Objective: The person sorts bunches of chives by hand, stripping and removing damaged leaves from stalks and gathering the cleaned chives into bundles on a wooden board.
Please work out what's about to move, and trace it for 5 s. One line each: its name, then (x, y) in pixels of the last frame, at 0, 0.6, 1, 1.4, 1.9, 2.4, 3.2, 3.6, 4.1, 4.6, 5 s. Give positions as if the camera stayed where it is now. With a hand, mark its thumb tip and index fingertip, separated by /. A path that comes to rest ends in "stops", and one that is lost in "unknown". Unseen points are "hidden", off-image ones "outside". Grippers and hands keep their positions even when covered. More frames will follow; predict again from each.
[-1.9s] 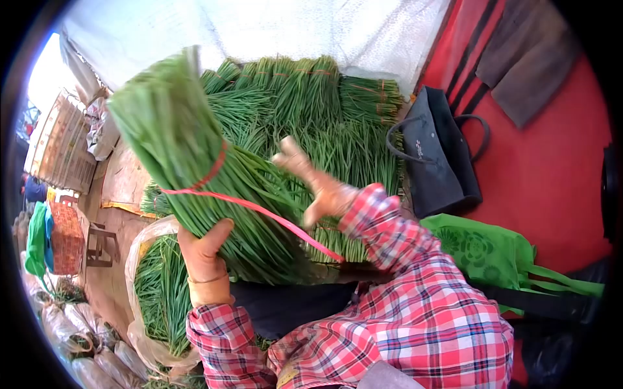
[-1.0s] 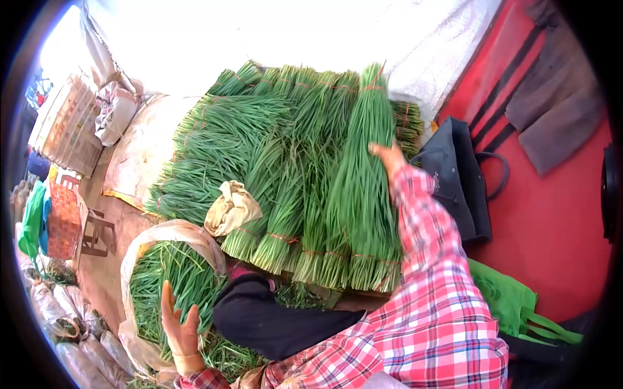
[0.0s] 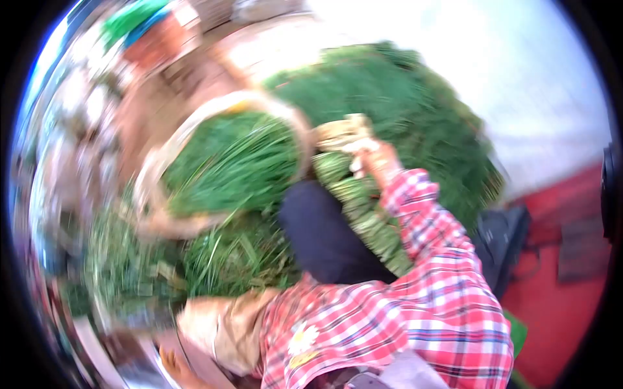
length of red string: hidden hidden hidden outside outside outside outside (178, 378) (184, 374) (181, 377) (130, 367)
left hand: (174, 354)/(158, 348) outside outside outside (175, 385)/(175, 385) outside (153, 383)/(154, 381) (152, 372)/(153, 372) (162, 381)/(159, 381) (153, 370)/(154, 371) (144, 363)/(144, 363)
right hand: (355, 149)/(348, 147) (182, 266)/(183, 255) (190, 284)/(196, 270) (201, 276)/(204, 270) (218, 270)/(217, 266) (218, 266)/(218, 264) (206, 268)/(207, 264) (216, 268)/(217, 264) (218, 262)/(218, 259) (145, 288)/(148, 278) (141, 359)/(138, 354)

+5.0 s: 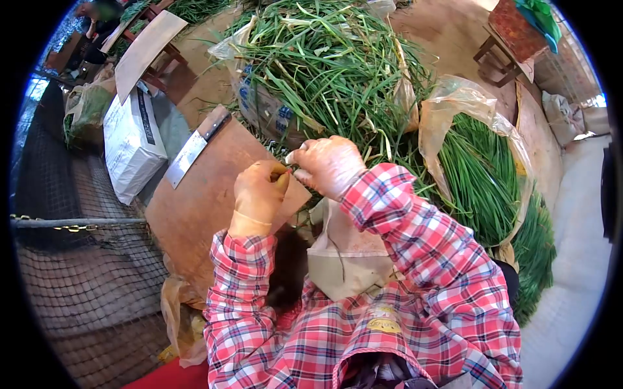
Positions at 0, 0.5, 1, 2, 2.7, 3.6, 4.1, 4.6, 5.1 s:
length of red string: (291, 172) (299, 179) (297, 180) (276, 210) (228, 198) (239, 192) stops
bunch of untrimmed chives: hidden hidden hidden hidden (477, 183) (465, 173) (502, 187) (517, 167) (429, 212)
left hand: (286, 174)/(282, 171) (295, 181)/(292, 176) (293, 185)/(289, 183) (267, 187)/(272, 186) (204, 151)/(193, 152) (425, 117)/(420, 105) (500, 171)/(497, 147) (522, 213)/(510, 170) (391, 180)/(435, 154)
right hand: (300, 174)/(298, 161) (307, 180)/(311, 179) (303, 186)/(293, 167) (273, 183)/(272, 162) (458, 240)/(464, 226) (456, 163)/(462, 136) (508, 198)/(512, 172) (528, 225)/(558, 174) (538, 261)/(520, 209)

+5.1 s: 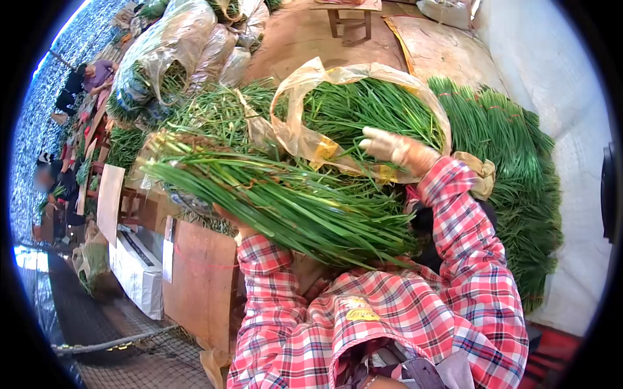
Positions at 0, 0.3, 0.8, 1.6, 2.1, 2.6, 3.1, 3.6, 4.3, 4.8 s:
bunch of untrimmed chives: (273, 202) (252, 176) (311, 220) (307, 224) (272, 246) (268, 259) (276, 283) (276, 293) (266, 301) (281, 297)
left hand: (209, 206)/(223, 173) (207, 200)/(245, 159) (332, 246)/(340, 242) (323, 252)/(330, 247) (259, 322)/(258, 298) (251, 330)/(249, 299) (235, 335)/(235, 311) (227, 335)/(242, 308) (232, 332)/(217, 300) (276, 344)/(248, 291)
right hand: (400, 154)/(365, 129) (299, 234)/(288, 188) (304, 211)/(303, 210) (300, 202)/(303, 207) (327, 201)/(335, 158) (319, 196)/(320, 193) (351, 163)/(350, 157) (289, 237)/(284, 206) (309, 299)/(273, 264) (311, 301)/(275, 268)

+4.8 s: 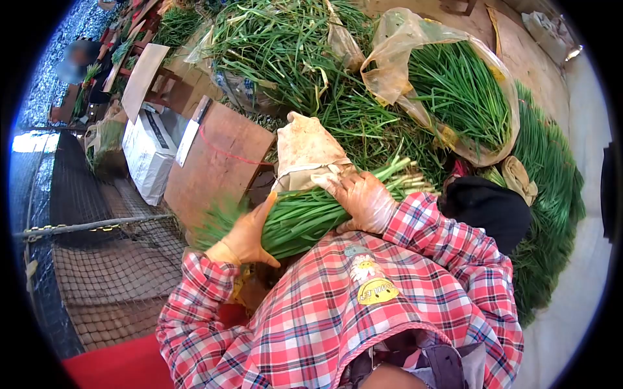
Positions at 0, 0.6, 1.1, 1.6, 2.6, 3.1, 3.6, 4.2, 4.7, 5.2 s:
bunch of untrimmed chives: (307, 212) (325, 206) (313, 192) (305, 173) (314, 162) (320, 165) (317, 169) (307, 141) (310, 142) (312, 151)
left hand: (280, 264)/(275, 192) (289, 241)/(279, 216) (263, 243)/(257, 212) (260, 225)/(256, 196) (288, 240)/(285, 215) (292, 233)/(279, 209) (289, 237)/(283, 212) (275, 240)/(294, 226) (275, 244)/(297, 229) (284, 242)/(298, 225)
right hand: (340, 228)/(320, 175) (366, 147)/(349, 142) (433, 111)/(433, 107) (397, 67)/(386, 63) (440, 97)/(434, 97) (357, 154)/(380, 140) (360, 103)/(359, 109) (350, 157)/(360, 126) (425, 83)/(417, 85) (356, 116)/(359, 116)

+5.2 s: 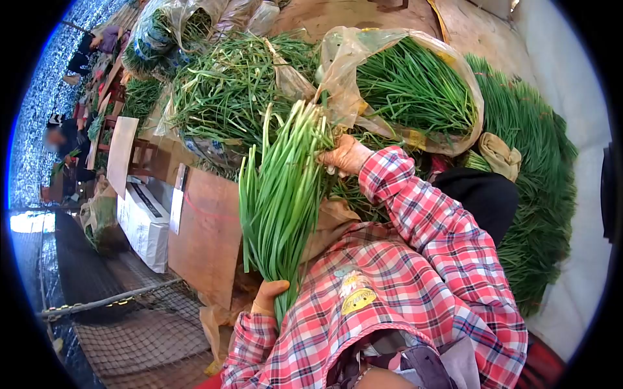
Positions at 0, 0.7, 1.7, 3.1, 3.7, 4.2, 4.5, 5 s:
right hand: (312, 157)/(316, 155) (315, 185)/(321, 173) (308, 158)/(311, 158) (343, 139)/(354, 111) (336, 168)/(336, 148) (344, 171)/(343, 161) (400, 121)/(401, 122) (295, 227)/(299, 215)

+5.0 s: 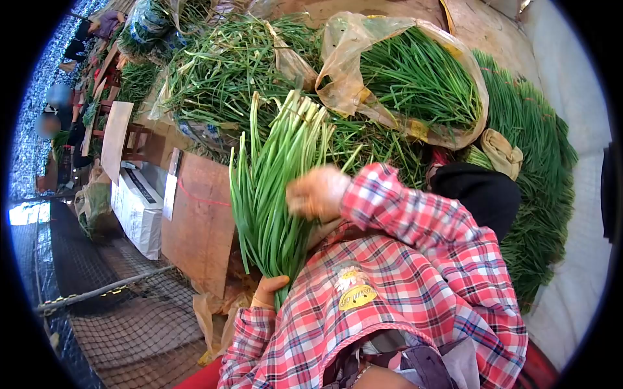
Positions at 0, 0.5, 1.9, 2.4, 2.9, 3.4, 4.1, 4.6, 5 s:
bunch of untrimmed chives: (277, 194) (281, 190) (338, 148) (338, 135) (323, 134) (313, 129) (283, 198) (281, 204) (286, 201)
left hand: (285, 279)/(290, 256) (286, 277)/(288, 253) (321, 256)/(295, 206) (362, 251)/(309, 178) (336, 211)/(299, 169) (333, 223)/(315, 196) (260, 260)/(248, 236) (264, 270)/(260, 239) (263, 268)/(252, 233)
right hand: (291, 216)/(296, 204) (316, 139)/(323, 122) (371, 146)/(308, 142) (365, 136)/(311, 132) (338, 161)/(310, 146) (321, 162)/(297, 161) (320, 179)/(307, 164) (315, 185)/(300, 168) (325, 131)/(326, 128)

